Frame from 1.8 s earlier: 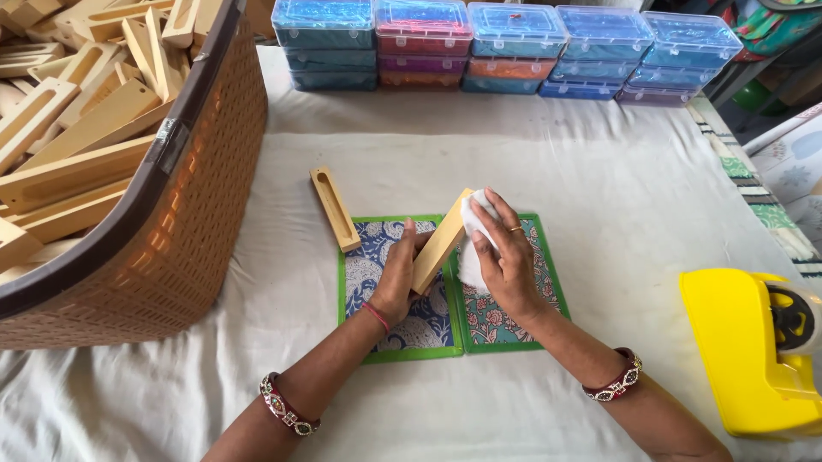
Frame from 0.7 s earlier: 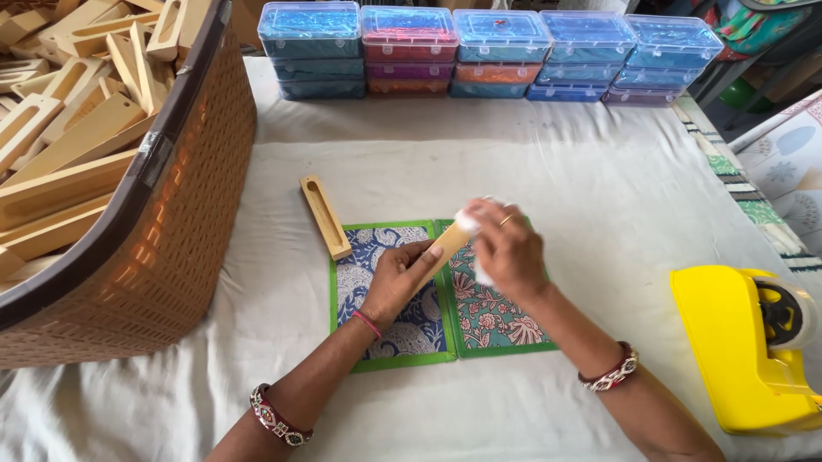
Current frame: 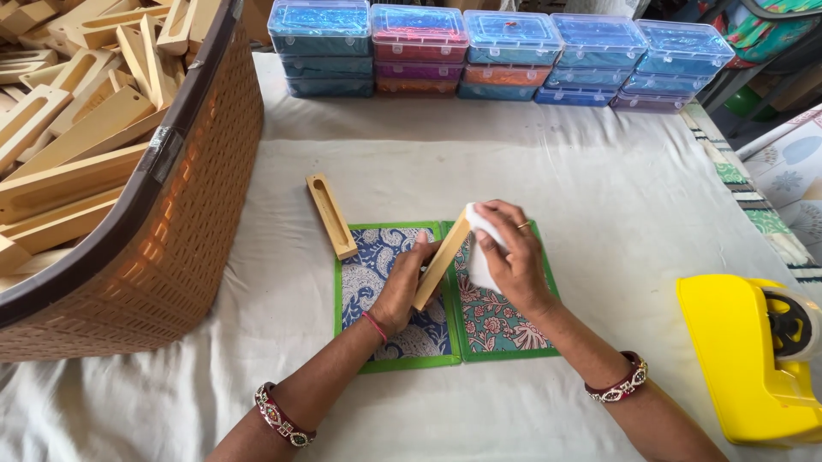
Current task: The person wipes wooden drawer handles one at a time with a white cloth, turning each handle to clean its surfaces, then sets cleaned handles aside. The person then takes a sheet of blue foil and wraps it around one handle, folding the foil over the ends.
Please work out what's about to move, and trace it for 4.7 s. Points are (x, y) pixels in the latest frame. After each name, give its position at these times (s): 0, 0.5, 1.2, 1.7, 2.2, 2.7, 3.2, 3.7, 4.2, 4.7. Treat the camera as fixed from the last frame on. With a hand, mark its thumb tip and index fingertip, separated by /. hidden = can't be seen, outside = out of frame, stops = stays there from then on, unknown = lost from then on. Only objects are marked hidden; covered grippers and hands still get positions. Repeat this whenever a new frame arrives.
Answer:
grooved wooden drawer handle: (442, 259) (433, 240) (446, 254) (446, 254) (425, 237) (454, 230) (456, 274) (437, 261) (402, 241) (408, 240)
white cloth: (483, 249) (419, 302) (466, 251) (455, 272) (416, 290) (444, 265) (502, 254) (470, 256) (429, 304) (458, 267)
left hand: (422, 234)/(450, 247) (418, 228)/(438, 251) (430, 239)/(439, 279) (436, 243)/(449, 270) (409, 229)/(439, 240) (417, 232)/(454, 255) (463, 268)/(462, 273) (438, 244)/(445, 262) (395, 225)/(407, 234) (399, 225)/(413, 241)
right hand: (485, 228)/(483, 204) (437, 319)/(414, 312) (464, 266)/(459, 262) (454, 277)/(453, 271) (429, 315)/(412, 311) (449, 283)/(434, 273) (501, 225)/(487, 218) (473, 236)/(471, 212) (431, 310)/(410, 294) (462, 276)/(447, 276)

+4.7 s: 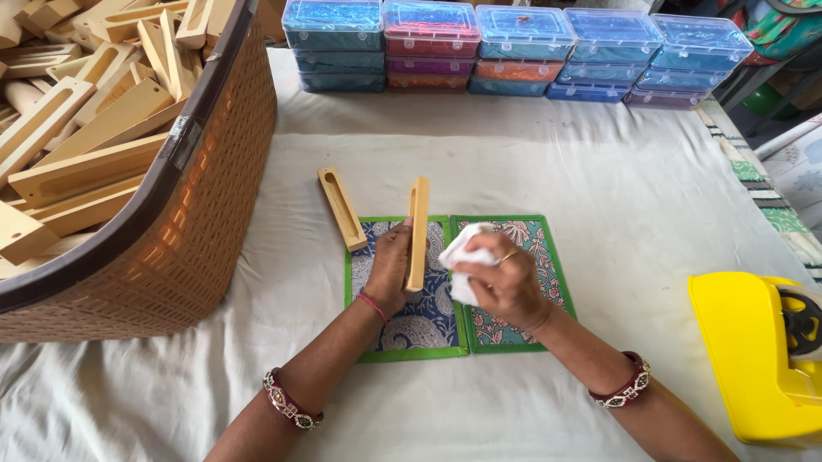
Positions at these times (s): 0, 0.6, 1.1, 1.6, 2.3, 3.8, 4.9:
grooved wooden drawer handle: (417, 235) (449, 262) (432, 243) (428, 247) (460, 280) (460, 279) (445, 249)
grooved wooden drawer handle: (342, 209) (342, 209) (342, 209) (342, 209) (338, 182) (461, 265) (446, 236)
white cloth: (466, 261) (495, 240) (440, 258) (491, 256) (639, 248) stops
left hand: (409, 220)/(422, 236) (460, 252)/(469, 244) (414, 218)/(448, 242) (434, 236)/(441, 233) (382, 204)/(356, 174) (408, 222)/(413, 211) (397, 212)/(401, 203)
right hand: (470, 270)/(456, 269) (509, 222)/(494, 200) (454, 282)/(427, 268) (500, 253)/(491, 253) (485, 291)/(476, 243) (476, 284)/(452, 253) (454, 259)/(439, 221)

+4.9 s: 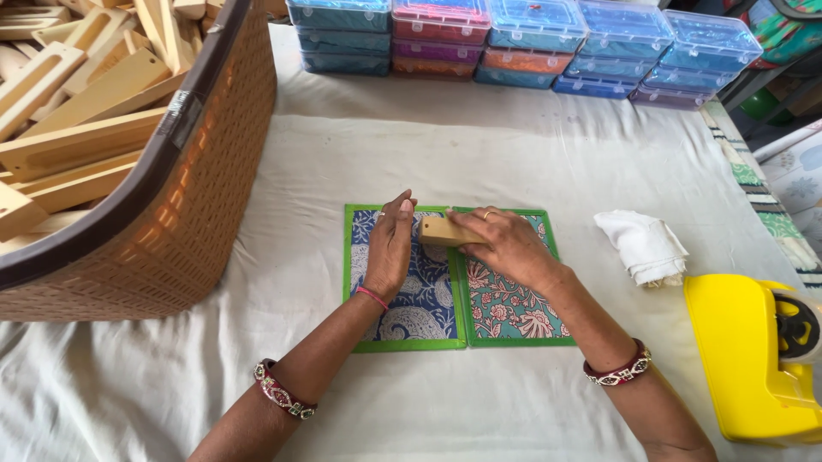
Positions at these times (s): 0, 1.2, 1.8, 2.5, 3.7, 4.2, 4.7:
grooved wooden drawer handle: (452, 227) (463, 231) (464, 230) (462, 231) (455, 223) (455, 223) (413, 197)
left hand: (406, 201)/(408, 192) (424, 229)/(419, 202) (427, 230)/(421, 204) (421, 221)/(416, 200) outside outside outside
right hand: (460, 251)/(447, 211) (500, 260)/(500, 216) (502, 254)/(502, 213) (501, 256)/(506, 209) (527, 218)/(521, 211) unknown

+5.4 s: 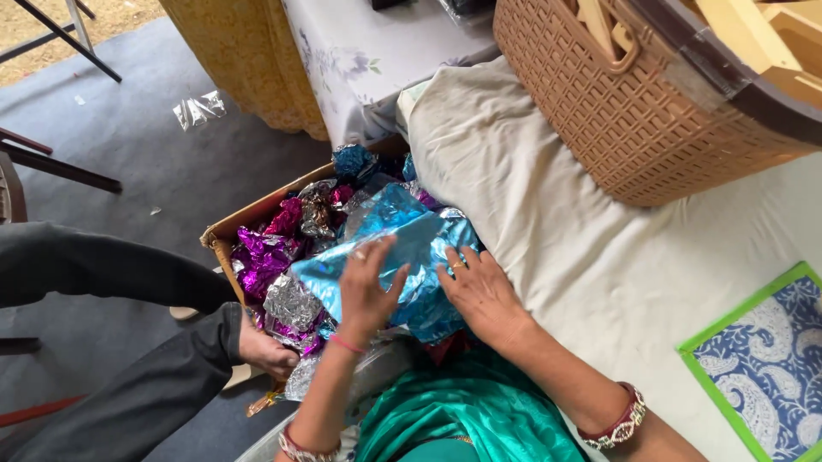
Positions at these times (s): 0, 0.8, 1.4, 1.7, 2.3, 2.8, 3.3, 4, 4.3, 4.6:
blue and silver foil sheet: (360, 267) (296, 255) (297, 264) (291, 264) (304, 264) (393, 270) (322, 236) (597, 370) outside outside
left hand: (410, 269)/(399, 239) (272, 256)/(286, 251) (266, 294)/(277, 278) (284, 285)/(299, 272) (321, 260)/(337, 255) (396, 240)/(418, 214) (378, 251)/(370, 223) (595, 326)/(596, 278) (703, 341)/(719, 353) outside
right hand: (464, 287)/(444, 261) (458, 260)/(451, 257) (443, 303)/(438, 277) (443, 298)/(446, 268) (475, 292)/(484, 259) (459, 308)/(468, 253) (446, 316)/(470, 265) (686, 401)/(688, 378) outside outside

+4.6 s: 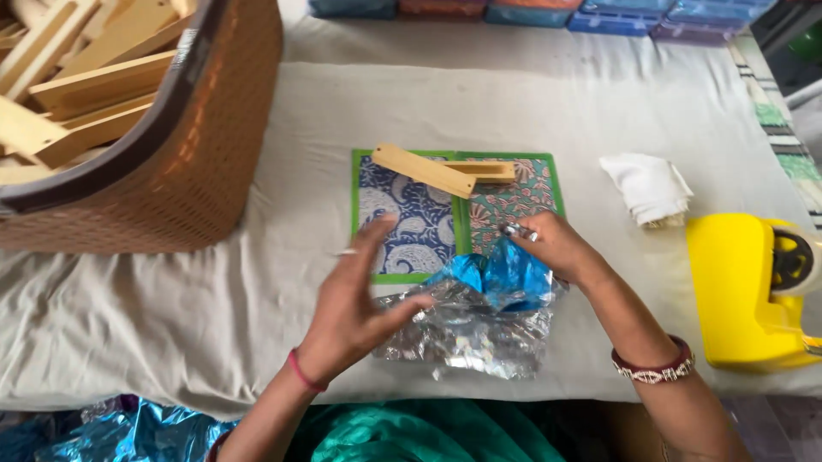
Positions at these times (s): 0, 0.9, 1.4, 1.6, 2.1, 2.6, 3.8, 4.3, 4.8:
grooved wooden drawer handle: (478, 172) (478, 172) (478, 172) (478, 172) (478, 172) (478, 172) (478, 172) (431, 181) (437, 176)
grooved wooden drawer handle: (423, 171) (423, 171) (423, 171) (423, 171) (423, 171) (423, 171) (412, 156) (444, 170) (441, 166)
blue and silver foil sheet: (478, 312) (449, 303) (441, 286) (454, 276) (438, 286) (429, 284) (415, 296) (412, 291) (412, 284)
left hand: (417, 290)/(378, 212) (431, 256)/(406, 207) (407, 246)/(409, 215) (389, 240)/(409, 217) (380, 230)/(394, 236) (389, 231)/(380, 213) (382, 258)/(384, 243) stops
right hand: (509, 239)/(509, 246) (514, 217)/(509, 218) (513, 211)/(512, 197) (508, 272)/(499, 254) (490, 324)/(484, 296) (450, 309)/(442, 264) (411, 177)/(411, 143) (454, 187)/(444, 159) (450, 187)/(432, 148)

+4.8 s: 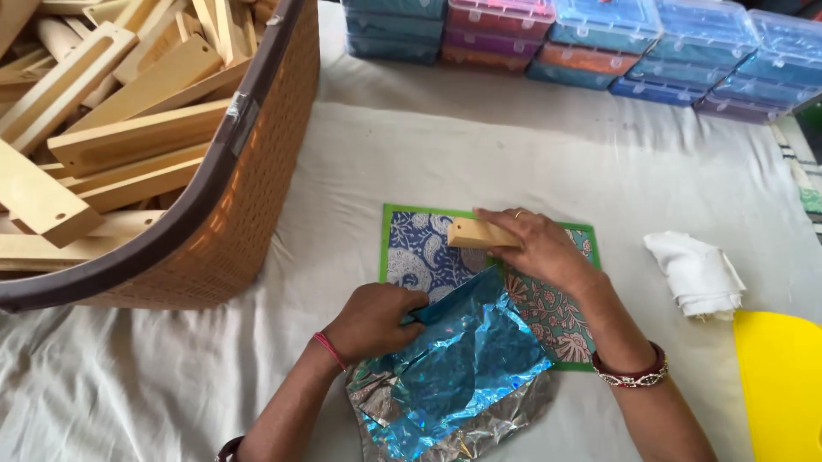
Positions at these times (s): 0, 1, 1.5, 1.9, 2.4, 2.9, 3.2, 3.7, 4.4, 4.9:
grooved wooden drawer handle: (480, 243) (506, 244) (573, 210) (503, 273) (395, 413) (455, 321) (449, 348) (448, 338) (459, 263) (446, 244)
grooved wooden drawer handle: (484, 231) (500, 231) (574, 193) (501, 251) (392, 389) (457, 298) (448, 325) (447, 315) (463, 245) (448, 228)
blue and silver foil sheet: (452, 366) (447, 342) (463, 307) (441, 317) (448, 300) (443, 330) (441, 288) (448, 294) (456, 300) (456, 301)
left hand: (419, 330)/(417, 316) (410, 306)/(407, 290) (422, 290)/(404, 283) (413, 286)/(405, 275) (409, 289)/(400, 276) (404, 284)/(393, 274) (403, 282)/(394, 263) (406, 282)/(398, 258) (414, 285)/(405, 264) (408, 280)/(391, 261)
right hand: (492, 254)/(476, 211) (518, 255)/(505, 212) (576, 221)/(597, 199) (508, 294)/(517, 233) (418, 418)/(398, 361) (473, 320)/(470, 281) (470, 368)/(462, 324) (462, 345)/(455, 301) (472, 275)/(476, 237) (461, 255)/(458, 218)

